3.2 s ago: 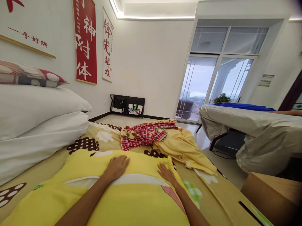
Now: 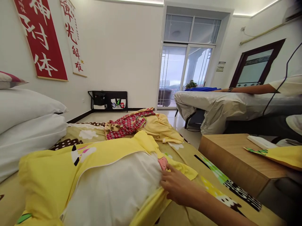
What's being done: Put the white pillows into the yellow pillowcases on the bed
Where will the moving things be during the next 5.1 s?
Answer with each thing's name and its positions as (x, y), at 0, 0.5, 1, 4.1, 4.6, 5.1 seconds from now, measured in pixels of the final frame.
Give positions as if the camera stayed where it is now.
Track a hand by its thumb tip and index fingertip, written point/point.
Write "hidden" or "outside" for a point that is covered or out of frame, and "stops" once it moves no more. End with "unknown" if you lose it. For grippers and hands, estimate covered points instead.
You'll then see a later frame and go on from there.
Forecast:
pillow in yellow cartoon pillowcase: (101, 185) (110, 179) (107, 190) (108, 187) (104, 191) (112, 186)
right hand: (166, 197)/(165, 192) (175, 186)/(175, 191) (186, 200)/(188, 206) (183, 197)/(188, 188) (144, 157)/(150, 159) (148, 160)/(153, 162)

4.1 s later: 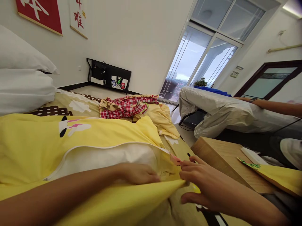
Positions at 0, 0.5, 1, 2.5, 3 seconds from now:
pillow in yellow cartoon pillowcase: (94, 169) (89, 172) (100, 170) (101, 180) (104, 169)
right hand: (180, 201)/(186, 192) (140, 147)/(146, 149) (145, 150)/(149, 154) (165, 140)/(166, 135) (136, 136)/(135, 134)

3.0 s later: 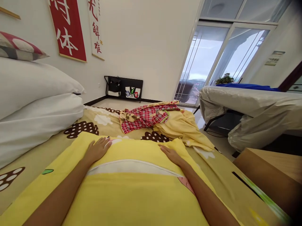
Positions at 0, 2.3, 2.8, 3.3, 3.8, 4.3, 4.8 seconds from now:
pillow in yellow cartoon pillowcase: (130, 185) (126, 174) (128, 174) (131, 177) (131, 177) (129, 178) (129, 181)
left hand: (110, 142)/(110, 138) (63, 184)/(61, 188) (62, 185)/(62, 187) (59, 184)/(51, 188) (59, 171)/(61, 170) (58, 169)/(60, 176) (58, 169)/(58, 176)

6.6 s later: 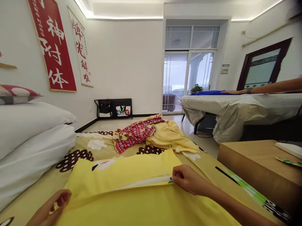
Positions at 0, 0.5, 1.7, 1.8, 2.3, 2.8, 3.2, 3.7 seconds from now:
pillow in yellow cartoon pillowcase: (134, 195) (132, 193) (133, 200) (133, 200) (139, 200) (137, 196) (137, 196) (138, 189)
right hand: (173, 178)/(176, 183) (178, 183)/(177, 189) (185, 181)/(187, 185) (186, 179)/(188, 183) (186, 177)/(180, 173) (179, 177)/(184, 184) (185, 183)/(182, 180) (192, 185)/(187, 184)

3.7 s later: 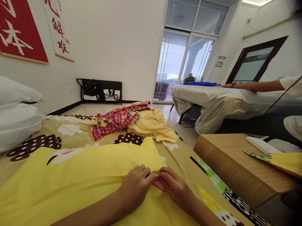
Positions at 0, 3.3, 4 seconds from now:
pillow in yellow cartoon pillowcase: (99, 185) (92, 223) (115, 197)
left hand: (151, 179)/(151, 181) outside (107, 149)/(110, 145)
right hand: (161, 180)/(157, 178) (183, 118)/(183, 113) (123, 154)/(125, 147)

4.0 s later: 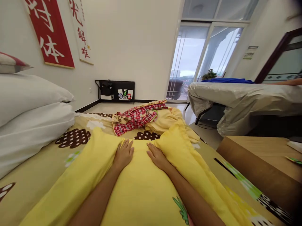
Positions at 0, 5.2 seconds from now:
left hand: (133, 141)/(133, 138) (122, 176)/(124, 176)
right hand: (147, 146)/(147, 141) (173, 136)/(171, 131)

